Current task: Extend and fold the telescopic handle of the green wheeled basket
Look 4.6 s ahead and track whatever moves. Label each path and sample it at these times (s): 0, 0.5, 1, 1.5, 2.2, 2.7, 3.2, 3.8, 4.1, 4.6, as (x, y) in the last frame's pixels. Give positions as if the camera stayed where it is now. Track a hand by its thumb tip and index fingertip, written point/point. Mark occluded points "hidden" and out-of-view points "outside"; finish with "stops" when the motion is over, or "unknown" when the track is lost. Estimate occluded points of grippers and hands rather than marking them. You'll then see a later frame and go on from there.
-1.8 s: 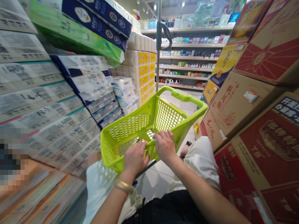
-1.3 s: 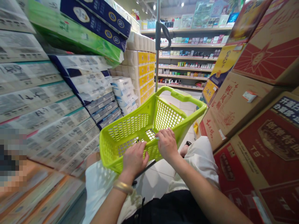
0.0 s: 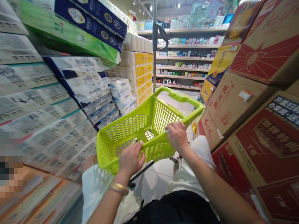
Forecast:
white cleaning wipe: (167, 131) (166, 130) (159, 135) (174, 123) (170, 127) (170, 128) (169, 128) (174, 129) stops
left hand: (142, 152)/(143, 145) (140, 151)/(141, 144) (155, 148)/(155, 133) (156, 145)/(157, 133) (165, 140)/(166, 127) (162, 143)/(162, 129) stops
right hand: (170, 131)/(165, 130) (168, 131)/(163, 131) (162, 134)/(158, 135) (178, 124)/(172, 124) (174, 127)/(169, 126) (174, 129)/(168, 127) (173, 130)/(166, 127) (178, 130)/(171, 127) (176, 131)/(169, 128) (178, 131)/(171, 127)

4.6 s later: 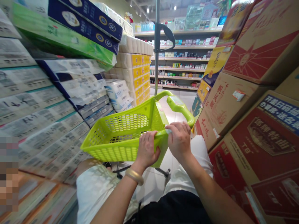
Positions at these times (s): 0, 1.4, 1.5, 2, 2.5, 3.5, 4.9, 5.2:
green wheeled shopping basket: (140, 129) (142, 128) (142, 127) (142, 123) (140, 120) (137, 122) (133, 123) (132, 124)
white cleaning wipe: (169, 131) (187, 131) (183, 134) (166, 136) (158, 137) (156, 123) (145, 123) (147, 121)
left hand: (158, 146)/(158, 133) (152, 141)/(152, 137) (149, 139)/(148, 137) (139, 137)/(142, 129) (152, 137)/(153, 124) (146, 139)/(144, 144) (128, 147)/(129, 148) (126, 148)/(127, 150)
right hand: (173, 131)/(166, 128) (190, 133)/(182, 132) (186, 136)/(178, 135) (172, 140)/(164, 139) (162, 137)/(154, 138) (163, 126)/(155, 126) (143, 127)/(138, 120) (148, 122)/(142, 119)

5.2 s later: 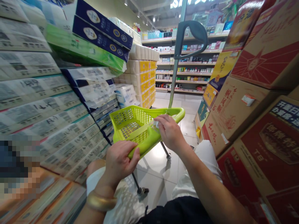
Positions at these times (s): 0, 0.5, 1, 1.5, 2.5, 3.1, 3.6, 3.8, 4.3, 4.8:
green wheeled shopping basket: (143, 126) (143, 128) (147, 127) (147, 125) stops
white cleaning wipe: (156, 124) (160, 124) (162, 125) (152, 129) (146, 129) (160, 122) (167, 124) (151, 130) stops
left hand: (138, 149)/(138, 151) (133, 152)/(135, 154) (137, 145)/(136, 139) (142, 139)/(139, 145) (143, 138)/(140, 143) (143, 137)/(140, 142) (142, 136)/(141, 140) (142, 133)/(140, 139) stops
right hand: (157, 124)/(151, 122) (158, 126)/(153, 123) (160, 126)/(156, 124) (152, 129)/(148, 127) (150, 127)/(145, 127) (157, 123)/(154, 122) (165, 124)/(160, 122) (153, 131)/(148, 127) (154, 130)/(149, 126) (155, 129)/(150, 126)

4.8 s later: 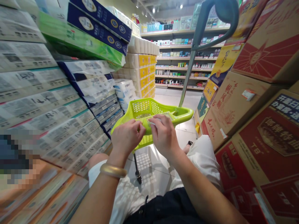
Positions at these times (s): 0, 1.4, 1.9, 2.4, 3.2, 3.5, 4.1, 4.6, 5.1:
white cleaning wipe: (152, 123) (167, 119) (166, 120) (165, 121) (160, 123) (160, 124) (149, 121) (151, 118) (152, 117)
right hand: (155, 123)/(150, 119) (165, 120)/(160, 116) (166, 121)/(160, 116) (165, 124)/(159, 119) (163, 126)/(156, 121) (159, 128)/(153, 122) (152, 121)/(147, 118) (152, 115)/(150, 117) (154, 116)/(150, 117)

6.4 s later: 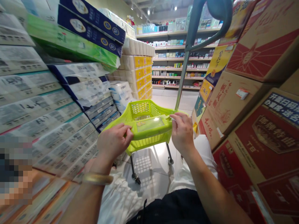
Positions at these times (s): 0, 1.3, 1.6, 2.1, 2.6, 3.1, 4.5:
green wheeled shopping basket: (143, 123) (138, 120) stops
white cleaning wipe: (171, 118) (168, 120) (156, 122) (160, 123) stops
left hand: (129, 130)/(129, 132) (152, 129)/(152, 118) (154, 131)/(152, 118) stops
right hand: (174, 121)/(168, 116) (170, 121)/(164, 118) (160, 125)/(154, 121) (160, 126)/(154, 122) stops

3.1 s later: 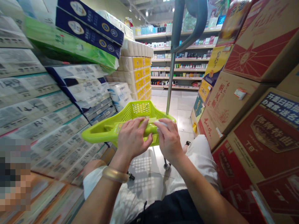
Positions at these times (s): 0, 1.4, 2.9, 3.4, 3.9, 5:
white cleaning wipe: (161, 125) (160, 125) (166, 123) (168, 132) hidden (159, 123)
left hand: (151, 133)/(150, 120) (151, 133)/(150, 120) (131, 133)/(137, 128) (124, 135)/(132, 131) (124, 136)/(132, 131) (157, 145)/(154, 143)
right hand: (161, 129)/(154, 123) (160, 129)/(153, 124) (165, 123)/(167, 117) (169, 120)/(167, 120) unknown

